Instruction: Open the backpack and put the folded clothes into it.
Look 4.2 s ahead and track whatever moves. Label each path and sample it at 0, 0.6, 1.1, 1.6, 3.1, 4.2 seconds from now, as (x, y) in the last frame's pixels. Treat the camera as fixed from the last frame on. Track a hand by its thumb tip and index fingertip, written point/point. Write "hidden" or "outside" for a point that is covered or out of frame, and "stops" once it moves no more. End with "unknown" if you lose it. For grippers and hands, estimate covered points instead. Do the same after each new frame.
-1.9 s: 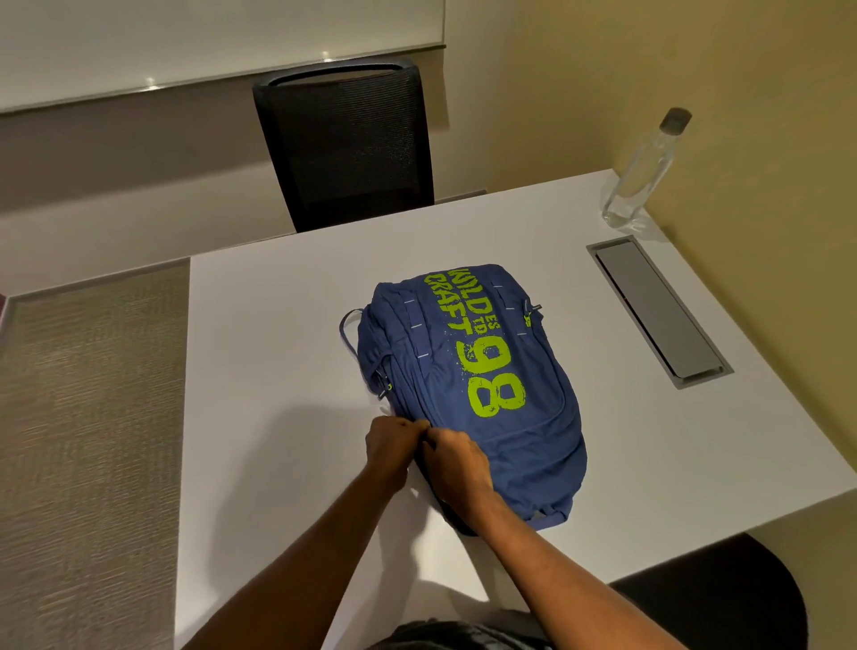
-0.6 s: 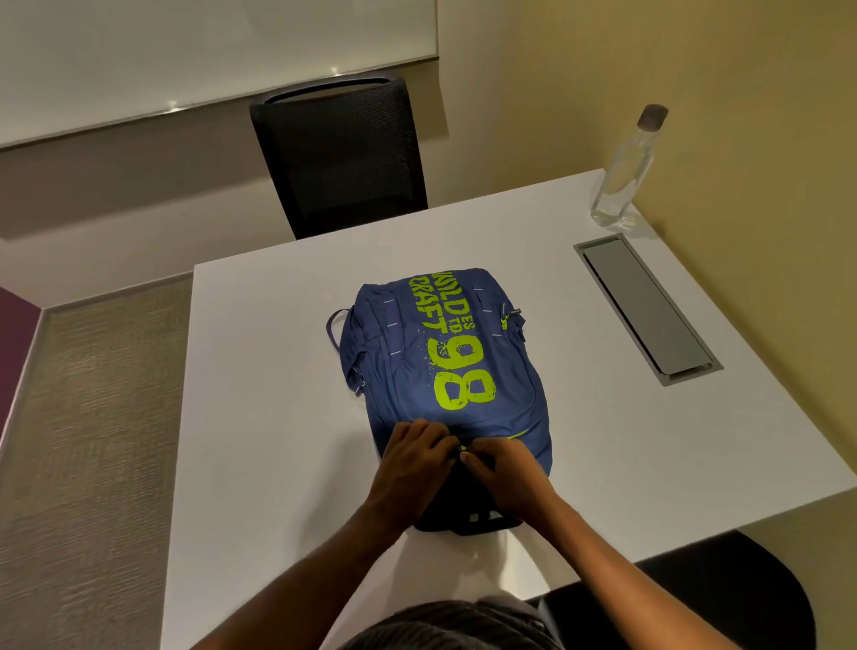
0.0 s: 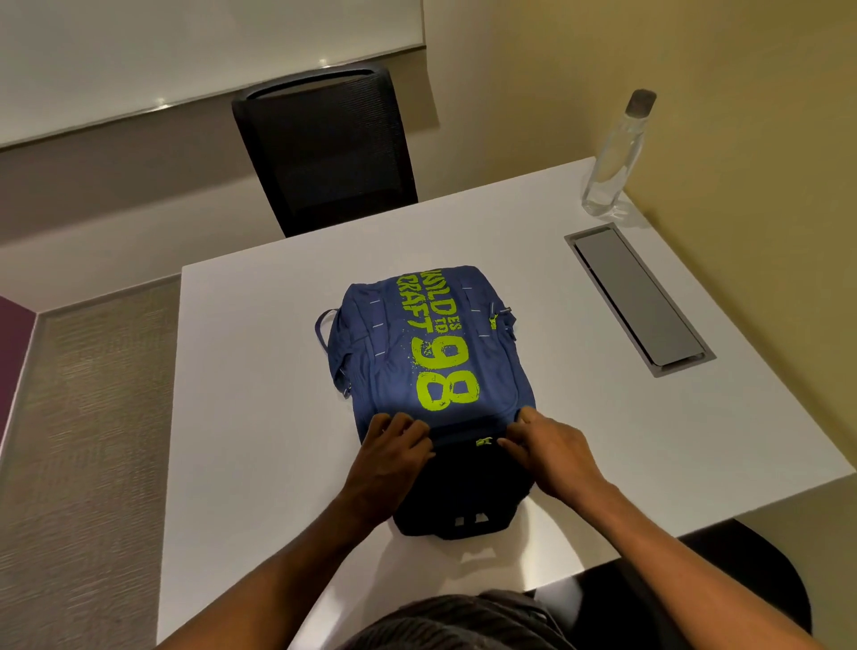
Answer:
blue backpack with green lettering: (435, 385) (432, 382) (434, 381) (430, 384) (433, 389) (518, 354)
left hand: (433, 450)/(423, 449) (518, 446)/(505, 436) (524, 435)/(514, 432) (519, 438)/(512, 436) (389, 357)/(353, 383) (470, 356)/(463, 353)
right hand: (500, 439)/(511, 444) (547, 421)/(546, 423) (549, 406)/(554, 410) (525, 340)/(522, 339) (471, 355)/(498, 358) (563, 334)/(573, 305)

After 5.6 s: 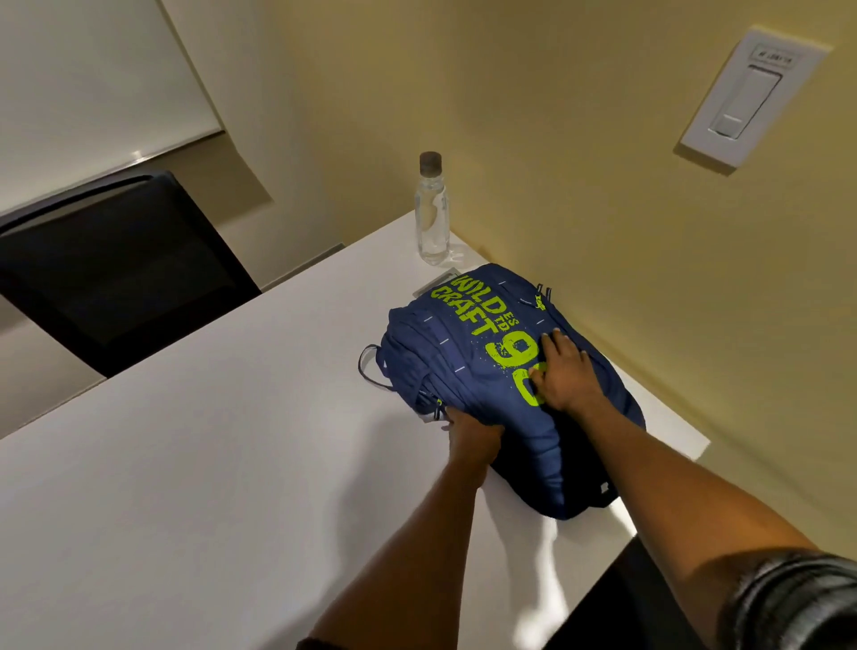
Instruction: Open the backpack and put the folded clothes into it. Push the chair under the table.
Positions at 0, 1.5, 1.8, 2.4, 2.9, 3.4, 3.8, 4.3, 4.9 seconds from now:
black office chair with armrests: (623, 610) (623, 610) (623, 610) outside outside outside outside outside outside
left hand: (501, 426)/(467, 402) outside outside outside outside outside unknown
right hand: (534, 372)/(548, 337) outside outside outside outside outside outside outside outside

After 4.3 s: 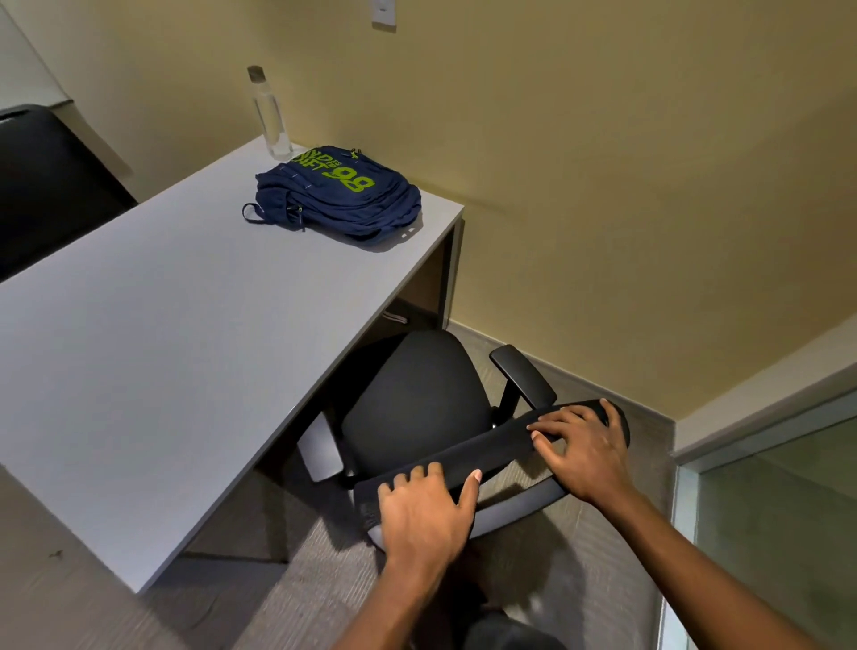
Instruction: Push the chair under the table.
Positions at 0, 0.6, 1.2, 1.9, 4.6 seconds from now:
black office chair with armrests: (442, 436) (410, 426) (396, 384) (375, 357) hidden
left hand: (475, 477)/(435, 490) (451, 451)/(422, 471) (411, 395)/(396, 430) (357, 362)/(341, 392) (103, 190)/(40, 155)
right hand: (537, 431)/(532, 432) (504, 387)/(499, 392) (447, 334)/(446, 343) (392, 307)/(395, 322) (175, 164)/(181, 182)

